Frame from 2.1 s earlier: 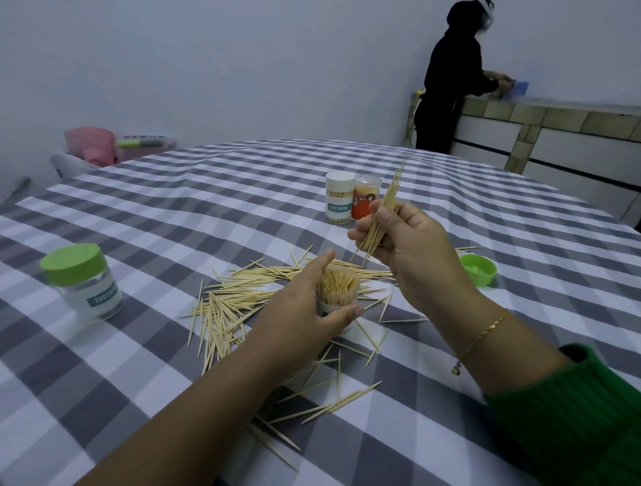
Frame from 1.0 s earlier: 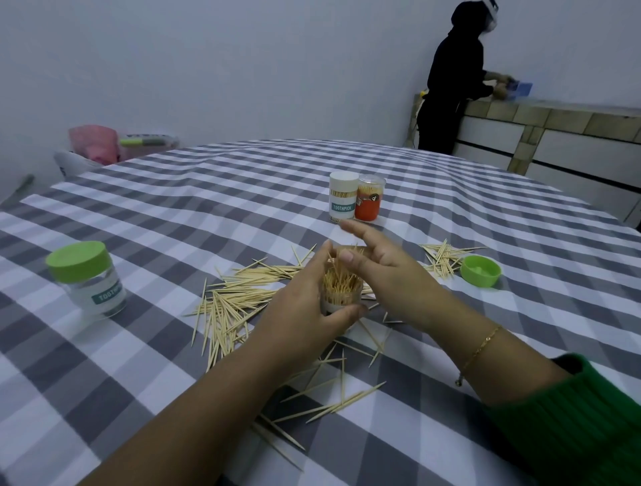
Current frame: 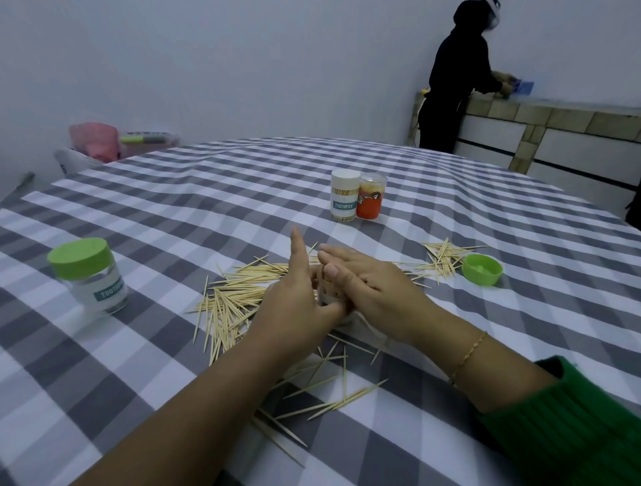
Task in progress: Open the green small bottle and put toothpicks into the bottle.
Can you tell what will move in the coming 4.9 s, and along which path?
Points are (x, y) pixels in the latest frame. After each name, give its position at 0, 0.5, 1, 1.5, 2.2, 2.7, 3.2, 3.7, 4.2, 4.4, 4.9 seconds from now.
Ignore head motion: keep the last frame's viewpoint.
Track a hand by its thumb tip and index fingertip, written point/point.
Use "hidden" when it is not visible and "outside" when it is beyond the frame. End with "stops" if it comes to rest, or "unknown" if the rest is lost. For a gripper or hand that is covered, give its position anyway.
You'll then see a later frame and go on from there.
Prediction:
bunch of wooden toothpicks: (445, 258) (445, 258) (445, 258) (440, 261) (424, 264) (419, 255) (413, 244) (407, 208) (357, 249) (349, 261) hidden
left hand: (356, 290)/(293, 216) (363, 298)/(311, 226) (362, 298)/(314, 224) (364, 298)/(315, 225) (363, 299)/(315, 224) (367, 301)/(317, 226) (366, 302)/(319, 226) (369, 300)/(318, 225) (364, 299)/(317, 225) (361, 297)/(316, 224) (363, 296)/(328, 225)
right hand: (325, 262)/(310, 251) (452, 246)/(436, 238) (468, 248)/(467, 249) (437, 247)/(422, 256) (439, 259)/(433, 263) (421, 263)/(419, 262) (399, 247)/(395, 258) (382, 208)/(369, 207) (336, 250)/(322, 248) (327, 250)/(309, 248) (333, 247)/(314, 231)

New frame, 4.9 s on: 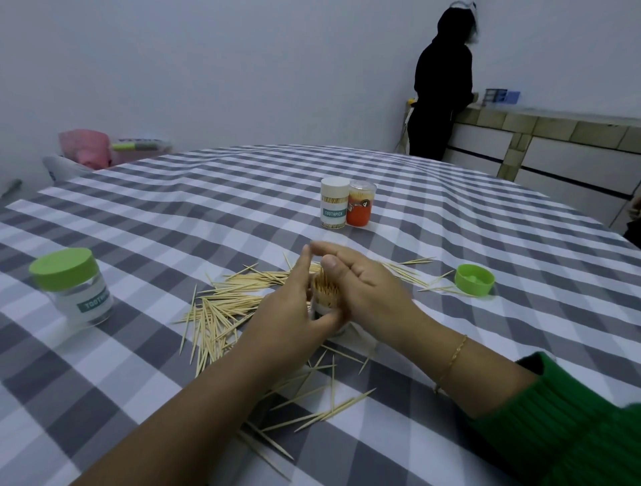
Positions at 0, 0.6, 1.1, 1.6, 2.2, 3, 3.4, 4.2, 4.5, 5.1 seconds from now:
bunch of wooden toothpicks: (408, 273) (408, 273) (408, 273) (402, 272) (403, 272) (394, 273) (386, 277) (385, 275) (376, 278) (359, 279)
left hand: (351, 304)/(316, 233) (348, 308)/(302, 226) (352, 316)/(346, 259) (355, 317)/(350, 258) (356, 318)/(349, 258) (358, 317)/(348, 259) (357, 317)/(349, 257) (357, 316)/(349, 256) (358, 317)/(350, 257) (355, 316)/(348, 249)
right hand: (320, 255)/(302, 240) (326, 254)/(309, 230) (449, 278)/(431, 279) (410, 262)/(404, 269) (426, 263)/(413, 271) (407, 281)/(406, 288) (384, 265)/(387, 268) (407, 272)/(395, 276) (390, 264)/(378, 269) (355, 278)/(354, 275)

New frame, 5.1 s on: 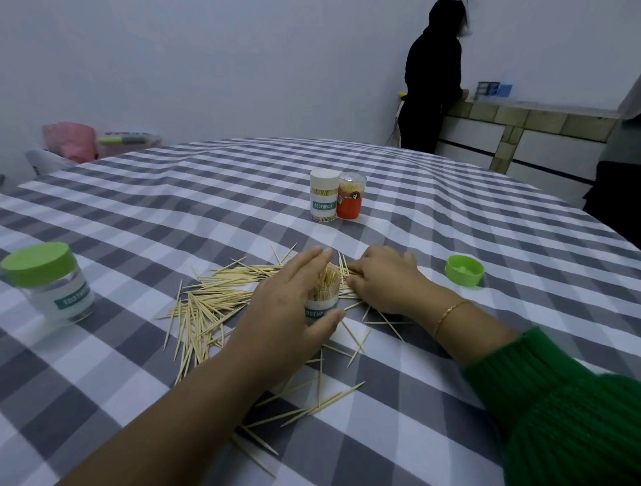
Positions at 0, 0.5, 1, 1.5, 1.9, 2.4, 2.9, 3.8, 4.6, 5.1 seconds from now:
bunch of wooden toothpicks: (348, 272) (351, 272) (355, 249) (336, 233) (334, 232) (323, 263) hidden hidden hidden hidden
left hand: (344, 309)/(336, 241) (344, 307)/(316, 224) (342, 304)/(309, 223) (341, 303)/(303, 225) (339, 302)/(301, 223) (348, 300)/(312, 208) (328, 299)/(263, 221) (337, 303)/(332, 249) stops
right hand: (345, 271)/(345, 268) (364, 264)/(361, 262) (356, 250)/(349, 262) (327, 232)/(313, 233) (327, 233)/(311, 235) (317, 260)/(303, 259) (297, 261)/(285, 236) (402, 275)/(382, 267) (385, 307)/(377, 295) (380, 280)/(363, 275)

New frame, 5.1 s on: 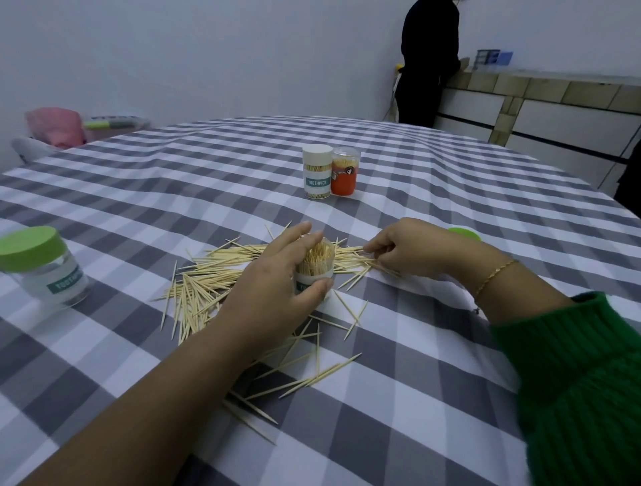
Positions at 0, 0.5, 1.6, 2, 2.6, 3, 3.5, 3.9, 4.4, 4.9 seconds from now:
bunch of wooden toothpicks: (365, 260) (354, 258) (342, 257) (342, 256) (349, 219) (341, 181) (320, 222) (316, 241) (312, 245) hidden
left hand: (331, 279)/(325, 222) (330, 279)/(324, 222) (332, 278)/(324, 221) (331, 279)/(323, 221) (334, 280)/(309, 203) (334, 278)/(292, 198) (330, 280)/(288, 199) (332, 271)/(292, 186) (333, 270)/(285, 188) (325, 267)/(275, 193)
right hand: (375, 255)/(358, 250) (367, 253)/(354, 252) (342, 252)/(334, 225) (349, 248)/(349, 246) (349, 226)/(341, 238) (334, 185)/(317, 189) (312, 224)/(294, 221) (313, 231)/(294, 219) (311, 218)/(307, 174) (302, 236)/(286, 217)

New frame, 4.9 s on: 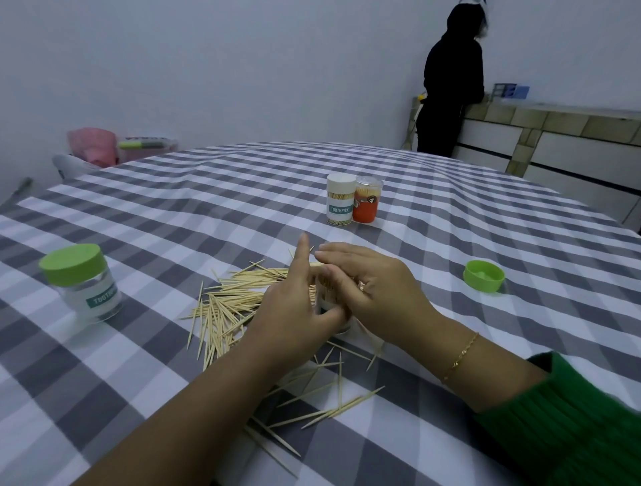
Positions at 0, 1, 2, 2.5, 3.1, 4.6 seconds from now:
open clear toothpick bottle: (332, 299) (336, 295) (320, 292) (321, 291) (321, 291) (336, 300)
bunch of wooden toothpicks: hidden (381, 288) (356, 283) (347, 282) (349, 276) (342, 259)
left hand: (350, 295)/(304, 221) (358, 300)/(323, 230) (342, 296)/(304, 228) (343, 293)/(304, 227) (344, 292)/(305, 229) (357, 304)/(316, 229)
right hand: (328, 264)/(313, 245) (375, 247)/(366, 256) (336, 297)/(353, 269) (345, 280)/(338, 270) (356, 272)/(358, 271) (334, 261)/(323, 262)

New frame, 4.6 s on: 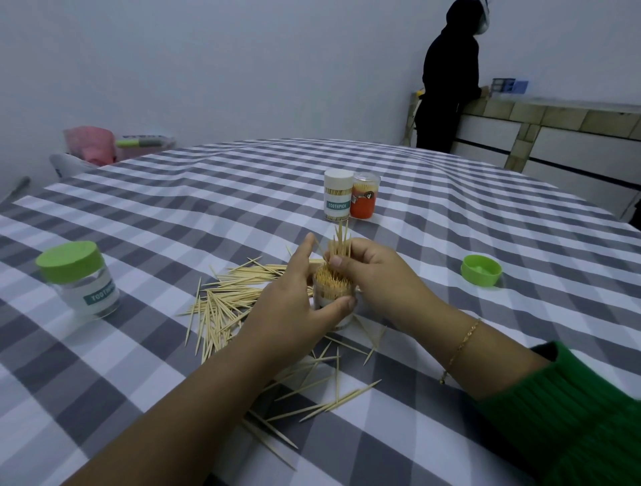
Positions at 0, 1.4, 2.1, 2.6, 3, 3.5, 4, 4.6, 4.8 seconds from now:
bunch of wooden toothpicks: hidden hidden (374, 289) (363, 284) (350, 276) (349, 277) (348, 277) (369, 225) (370, 222)
left hand: (354, 298)/(312, 224) (355, 296)/(314, 225) (355, 295)/(358, 243) (340, 290)/(342, 250) (342, 292)/(344, 251) (342, 291)/(343, 249) (343, 291)/(344, 251) (354, 302)/(323, 225) (358, 303)/(322, 223)
right hand: (332, 256)/(320, 257) (337, 251)/(328, 253) (361, 228)/(349, 242) (376, 292)/(373, 288) (349, 274)/(344, 263) (343, 274)/(333, 247) (353, 271)/(354, 267) (366, 221)/(353, 222) (361, 214)/(349, 213)

